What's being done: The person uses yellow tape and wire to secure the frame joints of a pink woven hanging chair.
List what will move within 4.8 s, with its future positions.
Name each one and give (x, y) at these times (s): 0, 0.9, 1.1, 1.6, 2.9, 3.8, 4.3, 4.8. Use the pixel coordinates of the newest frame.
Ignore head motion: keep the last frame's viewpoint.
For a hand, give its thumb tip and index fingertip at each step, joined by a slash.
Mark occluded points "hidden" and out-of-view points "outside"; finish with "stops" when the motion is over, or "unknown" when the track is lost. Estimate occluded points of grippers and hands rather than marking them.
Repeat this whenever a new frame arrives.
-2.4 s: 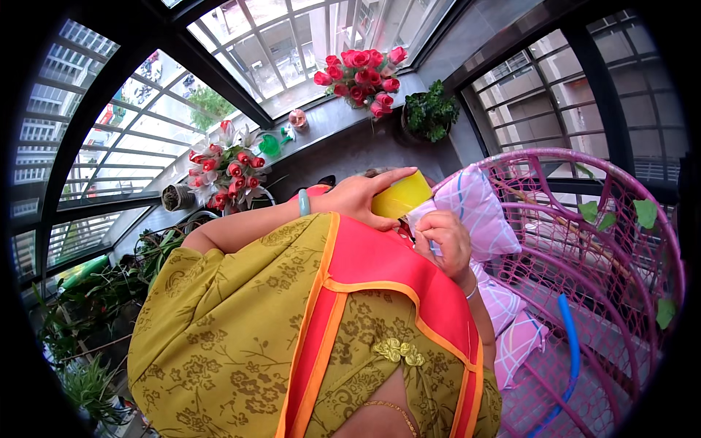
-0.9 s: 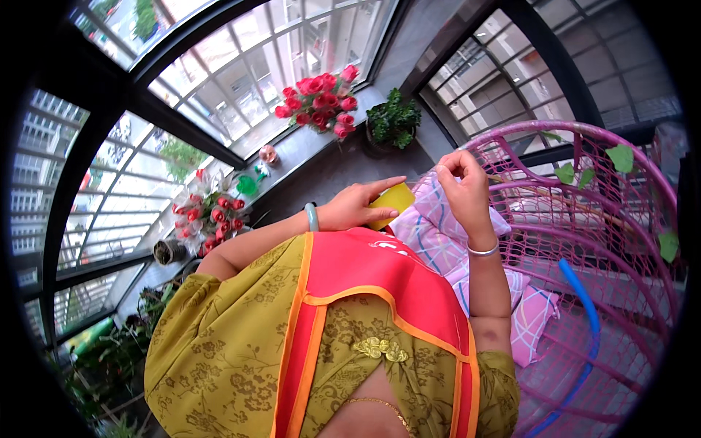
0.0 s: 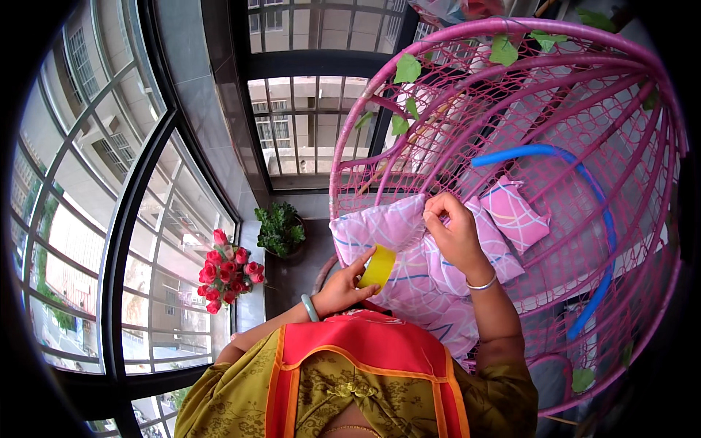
yellow tape roll: (378, 268) (422, 256) (417, 255) (420, 267) (403, 270) (439, 276) stops
red and black scissors: hidden hidden hidden hidden hidden (377, 304) (385, 292) (392, 293)
left hand: (377, 290)/(374, 248) (424, 236)/(429, 207) (438, 229)/(441, 216) (441, 229)/(438, 228) (422, 226)/(417, 229) (418, 269)/(415, 271) (416, 254)/(412, 256) (412, 249)/(408, 252)
right hand: (429, 214)/(435, 212) (445, 220)/(451, 218) (450, 221)/(455, 219) (452, 238)/(454, 225) (405, 272)/(401, 271) (394, 305)/(392, 298) (384, 302)/(397, 285) (393, 303)/(402, 284)

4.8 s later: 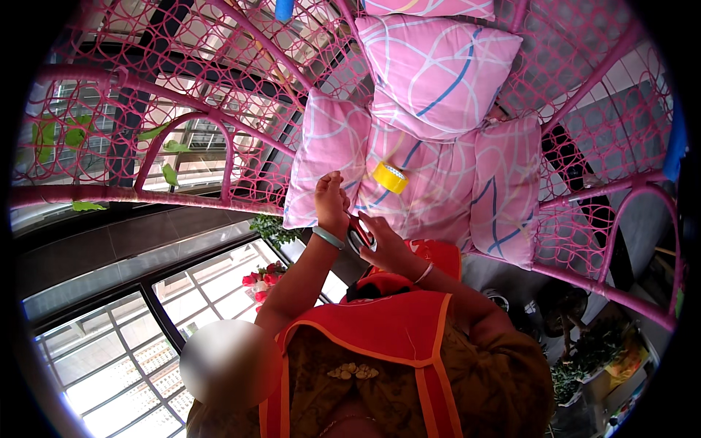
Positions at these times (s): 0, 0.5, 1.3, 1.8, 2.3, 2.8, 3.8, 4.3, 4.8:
yellow tape roll: (390, 177) (390, 177) (390, 177) (390, 177) (390, 177) (390, 177) (427, 174) (385, 189) (210, 330)
red and black scissors: (359, 234) (366, 238) (411, 175) (397, 186) (389, 188) (449, 201) (458, 207) stops
left hand: (335, 171)/(336, 176) (332, 172)/(332, 173) (343, 174)/(344, 174) (360, 172)/(362, 173) (353, 183)/(355, 183) (289, 184)/(293, 185) (293, 219)/(293, 215) (290, 222)/(284, 207) (264, 266)/(198, 256)
right hand: (363, 251)/(361, 215) (360, 247)/(360, 226) (416, 186)/(412, 166) (399, 198)/(398, 179) (392, 193)/(396, 186) (451, 196)/(456, 185) (438, 168)/(442, 169) (403, 180)/(408, 163) (262, 282)/(237, 258)

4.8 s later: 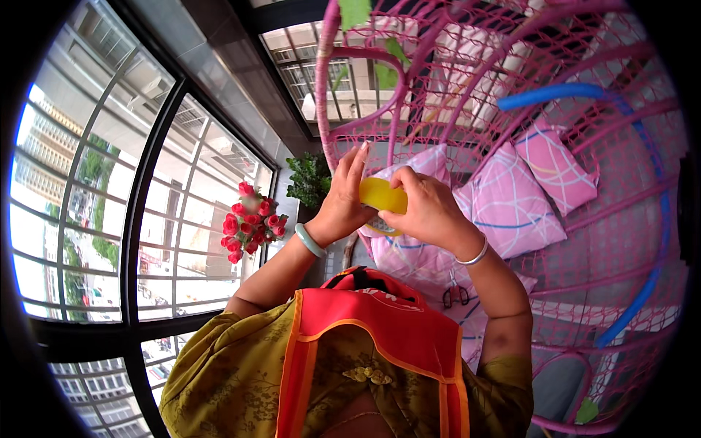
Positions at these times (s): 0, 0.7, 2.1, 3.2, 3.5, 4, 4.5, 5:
yellow tape roll: (383, 201) (249, 196) (270, 179) (250, 258) stops
strip of clear tape: hidden (199, 151) (227, 141) (223, 195) (215, 212) (202, 243) (191, 275) (218, 236)
left hand: (374, 204)/(366, 145) (261, 173)/(187, 154) (249, 160)/(213, 143) (238, 202)/(221, 194) (207, 275)/(196, 270) (204, 294)/(193, 290) (197, 285)/(186, 278) (210, 249)/(212, 231)
right hand: (386, 212)/(400, 183) (282, 176)/(285, 142) (279, 179)/(267, 173) (323, 171)/(323, 169) (325, 237)/(325, 234) (339, 253)/(340, 250) (344, 246)/(344, 244) (295, 215)/(291, 212)

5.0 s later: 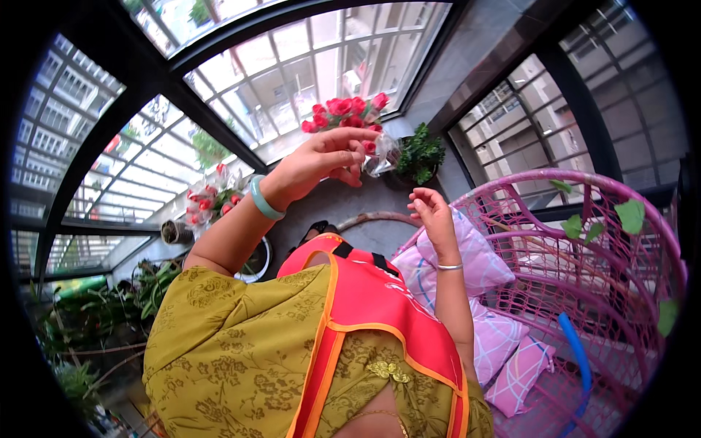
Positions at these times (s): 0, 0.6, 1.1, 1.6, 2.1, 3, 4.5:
strip of clear tape: (379, 154) (495, 196) (497, 182) (492, 183) (474, 206) (473, 251) (461, 252)
left hand: (359, 155)/(375, 138) (481, 177)/(506, 172) (482, 173)/(502, 163) (497, 177)/(501, 157) (488, 168)/(490, 168) (472, 210)/(486, 210) (466, 215)/(467, 227)
right hand: (416, 200)/(415, 191) (489, 229)/(504, 201) (495, 213)/(495, 206) (483, 217)/(483, 213) (456, 244)/(461, 237) (456, 313)/(457, 285) (457, 306)/(464, 273)

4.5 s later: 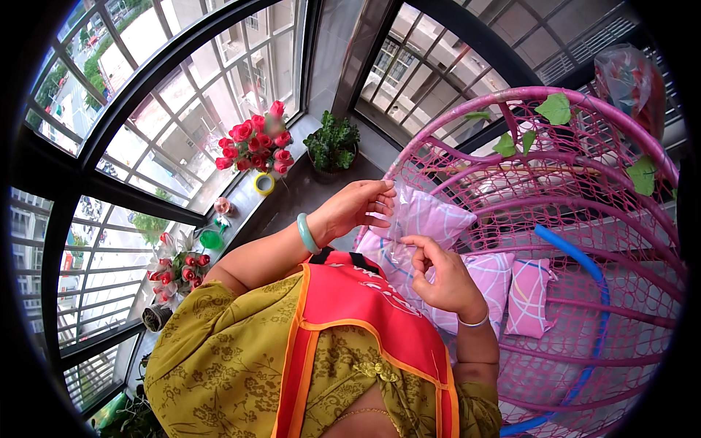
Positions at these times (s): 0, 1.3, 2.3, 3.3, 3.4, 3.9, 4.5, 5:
strip of clear tape: (398, 222) (428, 224) (462, 245) (459, 213) (473, 203) (474, 184) (533, 216) (535, 218)
left hand: (387, 185)/(394, 195) (398, 190)/(399, 198) (441, 255)/(461, 243) (440, 210)/(446, 195) (465, 218)/(472, 205) (469, 189)/(472, 182) (535, 208)/(533, 204) (529, 215)/(529, 217)
right hand: (417, 274)/(408, 241) (467, 264)/(462, 246) (488, 242)/(452, 240) (488, 212)/(486, 218) (484, 198)/(483, 206) (483, 186)/(480, 190) (561, 236)/(559, 215) (539, 223)/(539, 220)

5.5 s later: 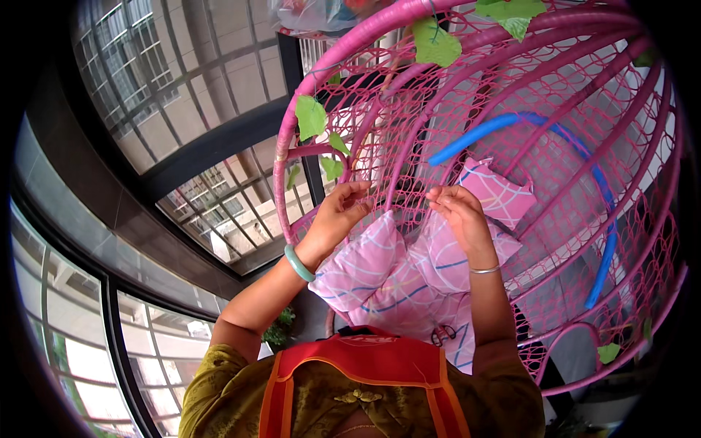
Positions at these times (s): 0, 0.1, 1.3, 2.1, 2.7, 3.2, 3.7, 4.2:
strip of clear tape: (399, 196) (402, 189) (424, 136) (418, 134) (415, 126) (417, 124) stops
left hand: (369, 204)/(368, 184) (371, 200)/(370, 179) (419, 124)/(420, 114) (418, 118)/(412, 117) (409, 122)/(408, 119) (409, 125)/(410, 116) (408, 121)/(413, 111) (410, 120)/(417, 115)
right hand: (447, 198)/(441, 193) (451, 193)/(446, 189) (439, 147)/(435, 152) (424, 143)/(422, 145) (424, 135)/(422, 137) (421, 132)/(422, 134) stops

